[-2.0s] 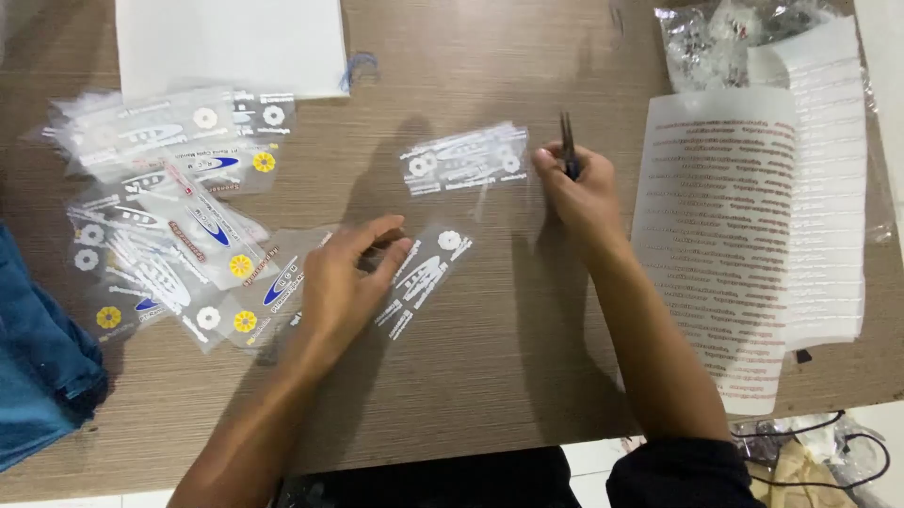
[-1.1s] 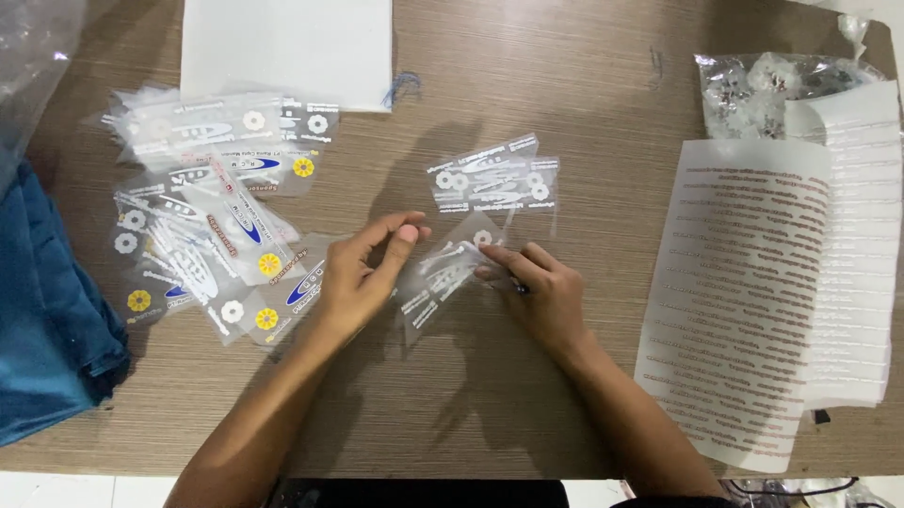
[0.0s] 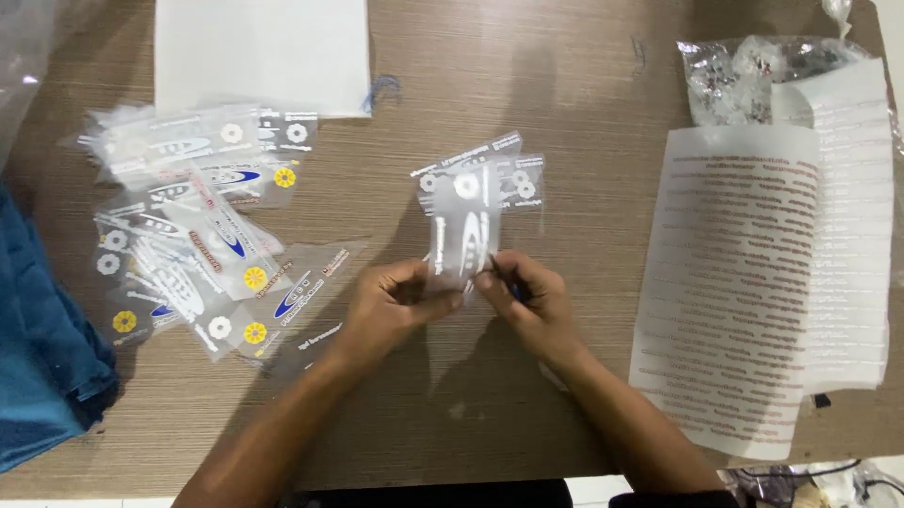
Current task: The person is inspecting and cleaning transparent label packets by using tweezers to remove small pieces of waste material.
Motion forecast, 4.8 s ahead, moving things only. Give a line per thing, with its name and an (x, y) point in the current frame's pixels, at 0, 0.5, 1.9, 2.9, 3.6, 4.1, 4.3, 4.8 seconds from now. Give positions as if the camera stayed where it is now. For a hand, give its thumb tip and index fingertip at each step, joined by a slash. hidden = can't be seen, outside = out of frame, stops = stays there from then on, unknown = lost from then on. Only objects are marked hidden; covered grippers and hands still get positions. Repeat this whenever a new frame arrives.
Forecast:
small dark thread snips with blue handle: (510, 284) (525, 278) (482, 270) (478, 268) (492, 266) (509, 279) (504, 283) (520, 279)
transparent label with white print: (462, 236) (435, 258) (442, 308) (438, 309) (431, 291) (432, 263) (427, 261) (433, 281)
left hand: (467, 306)/(460, 280) (422, 267)/(411, 245) (455, 277)/(460, 286) (450, 281)/(456, 282) (432, 255)/(441, 253) (436, 265)/(430, 249) (463, 284)/(458, 279) (427, 270)/(424, 247)
right hand: (481, 280)/(478, 275) (483, 286)/(487, 272) (486, 263)/(489, 308) (486, 268)/(488, 310) (486, 278)/(487, 301) (465, 288)/(477, 303) (464, 294)/(473, 309) (485, 284)/(488, 294)

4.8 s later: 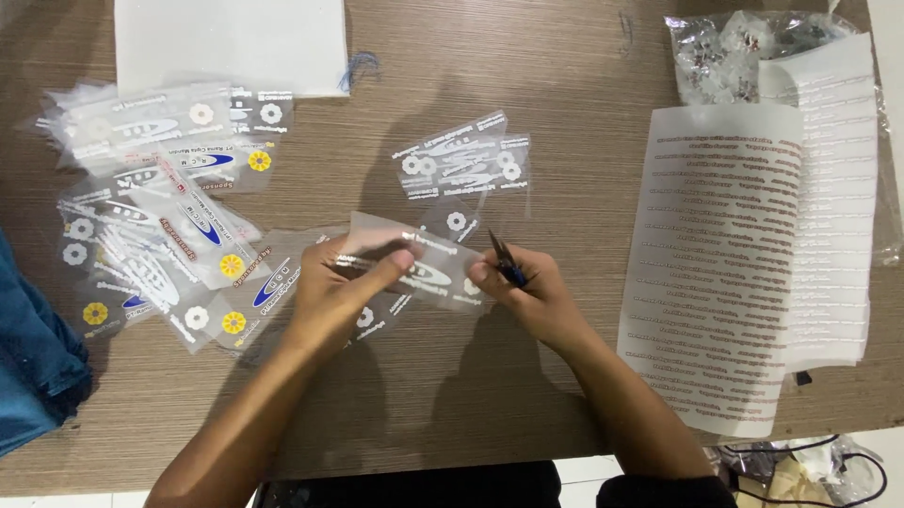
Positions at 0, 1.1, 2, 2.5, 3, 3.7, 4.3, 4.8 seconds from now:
small dark thread snips with blue handle: (506, 262) (483, 256) (478, 269) (477, 271) (493, 244) (524, 247) (503, 284) (479, 256)
transparent label with white print: (417, 265) (404, 312) (405, 318) (409, 321) (418, 298) (420, 256) (415, 335) (410, 292)
left hand: (410, 255)/(406, 231) (439, 282)/(435, 264) (444, 286)/(444, 271) (447, 288)/(448, 275) (433, 273)/(431, 256) (391, 236)/(365, 217) (447, 330)/(454, 301) (423, 252)/(424, 268)
right hand: (470, 268)/(474, 278) (493, 250)/(494, 292) (487, 266)/(503, 307) (482, 267)/(500, 308) (500, 246)/(499, 286) (492, 259)/(489, 265) (475, 297)/(474, 297) (493, 258)/(483, 293)

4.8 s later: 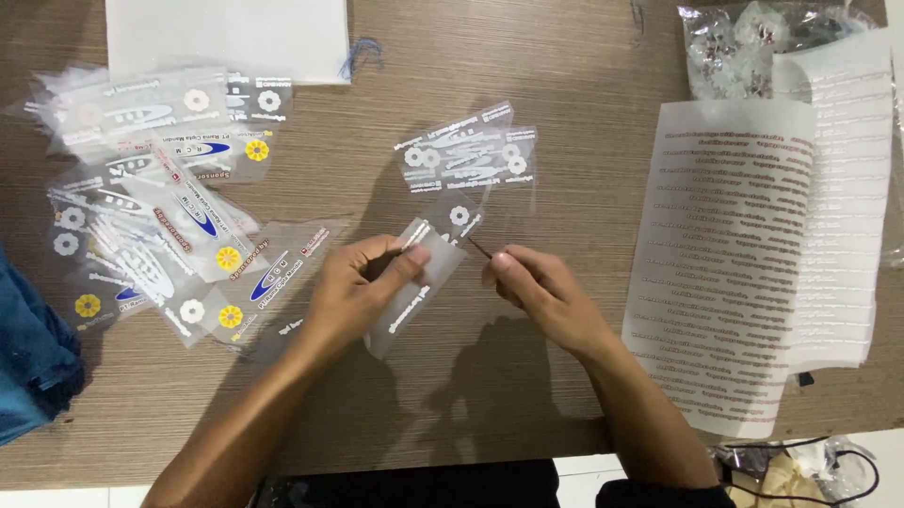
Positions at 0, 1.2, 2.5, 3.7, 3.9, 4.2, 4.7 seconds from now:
small dark thread snips with blue handle: (483, 253) (474, 264) (472, 266) (578, 215) (588, 174) (573, 158) (525, 243)
transparent label with white print: (412, 289) (411, 297) (416, 299) (473, 230) (480, 172) (467, 160) (467, 160)
transparent label with white print: (446, 226) (446, 226) (446, 226) (446, 226) (446, 226) (446, 226) (443, 258)
left hand: (426, 248)/(427, 264) (437, 257)/(437, 264) (443, 267)/(443, 269) (419, 255)/(416, 235) (395, 227)/(383, 206) (442, 280)/(420, 211) (437, 269)/(445, 232)
right hand: (498, 255)/(487, 291) (488, 265)/(502, 306) (485, 268)/(490, 304) (536, 211)/(537, 215) (544, 166)/(546, 171) (546, 154)/(545, 152) (498, 246)/(500, 210)

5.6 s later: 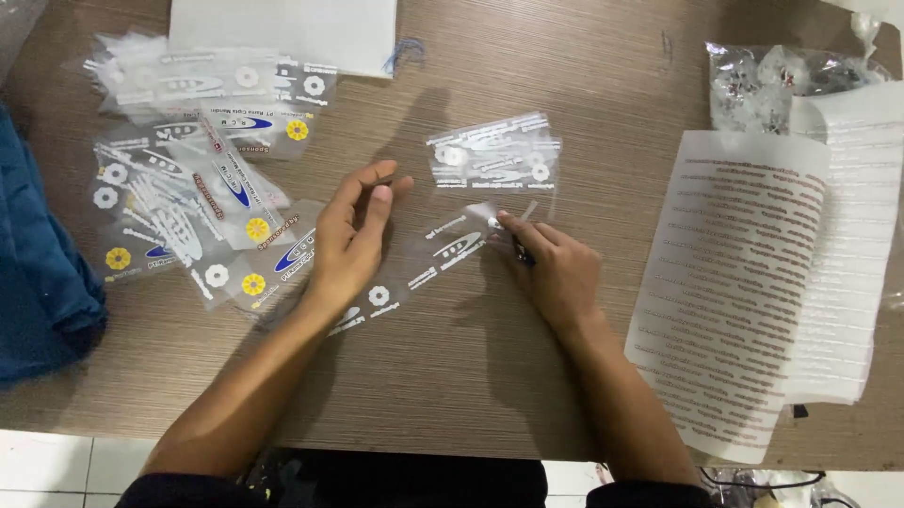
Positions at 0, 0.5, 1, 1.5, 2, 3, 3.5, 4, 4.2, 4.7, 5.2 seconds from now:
small dark thread snips with blue handle: (521, 251) (566, 247) (532, 254) (533, 273) (518, 235) (495, 250) stops
transparent label with white print: (456, 250) (471, 224) (438, 201) (451, 312) (448, 287) stops
left hand: (381, 193)/(393, 168) (445, 245)/(444, 221) (448, 236)/(430, 209) (463, 284)/(477, 243) (464, 267)/(466, 264) (465, 248)/(470, 260) (464, 248)/(470, 260) (462, 247)/(469, 260) (461, 248)/(470, 259) stops
right hand: (503, 250)/(499, 218) (536, 226)/(544, 195) (491, 251)/(496, 242) (494, 292)/(501, 244) (530, 236)/(500, 249) (507, 245)/(495, 286) stops

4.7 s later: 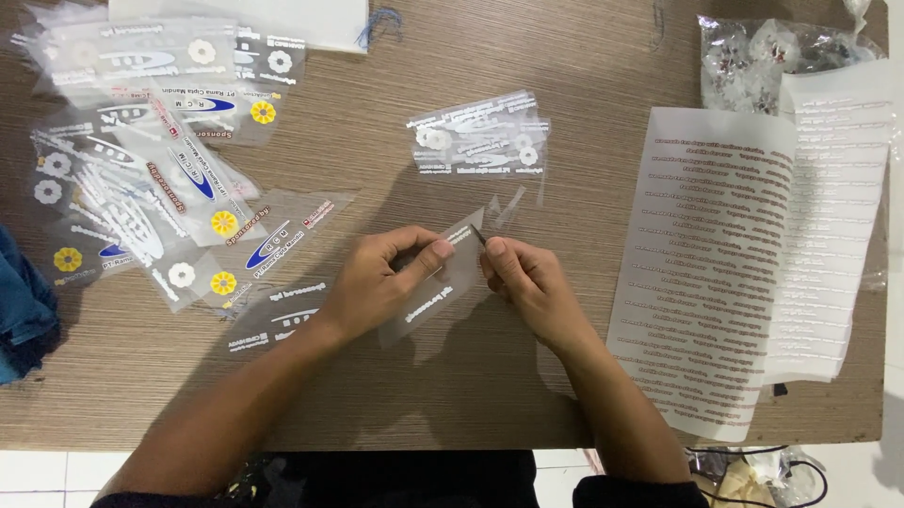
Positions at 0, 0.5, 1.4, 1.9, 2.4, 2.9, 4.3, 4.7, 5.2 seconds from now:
small dark thread snips with blue handle: (480, 238) (480, 238) (479, 237) (478, 237) (478, 236) (477, 237) (507, 250) (522, 244) (515, 240)
transparent label with white print: (432, 277) (432, 281) (431, 282) (433, 283) (433, 283) (433, 283) (452, 262) (461, 246) (457, 234)
left hand: (450, 244)/(456, 254) (453, 246)/(458, 258) (451, 249)/(458, 258) (454, 255)/(460, 264) (451, 256)/(458, 263) (451, 255)/(457, 264) (454, 260)/(454, 243) (457, 289)/(454, 274) (464, 268)/(449, 274)
right hand: (494, 235)/(487, 282) (494, 235)/(488, 283) (493, 237)/(484, 281) (492, 240)/(483, 281) (490, 239)/(484, 284) (491, 238)/(485, 284) (474, 256)/(482, 262) (487, 239)/(494, 246) (489, 241)/(488, 250)

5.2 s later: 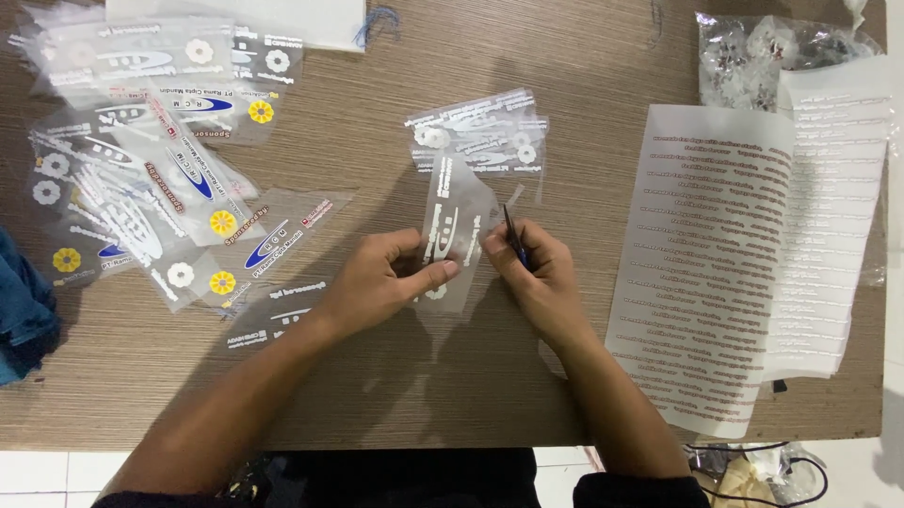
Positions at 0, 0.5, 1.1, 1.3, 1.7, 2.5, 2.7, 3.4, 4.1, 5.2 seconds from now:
small dark thread snips with blue handle: (514, 238) (502, 247) (502, 250) (509, 245) (514, 246) (524, 237) (539, 228) (576, 205) (529, 238) (520, 242)
transparent label with white print: (456, 233) (439, 215) (447, 223) (452, 223) (458, 234) (460, 211) (460, 208) (480, 145) stops
left hand: (463, 267)/(448, 273) (453, 250)/(439, 255) (448, 256)/(449, 246) (451, 257)/(452, 252) (457, 267)/(455, 260) (431, 227)/(417, 193) (431, 230)/(422, 204) (413, 214)/(397, 172) (373, 247)/(393, 202) (336, 215)/(343, 205)
right hand: (488, 240)/(487, 249) (478, 254)/(476, 256) (478, 258)/(475, 259) (483, 252)/(481, 254) (485, 248)/(487, 250) (492, 239)/(496, 245) (509, 230)/(510, 232) (538, 204)/(545, 183) (493, 232)/(496, 226) (489, 237)/(492, 236)

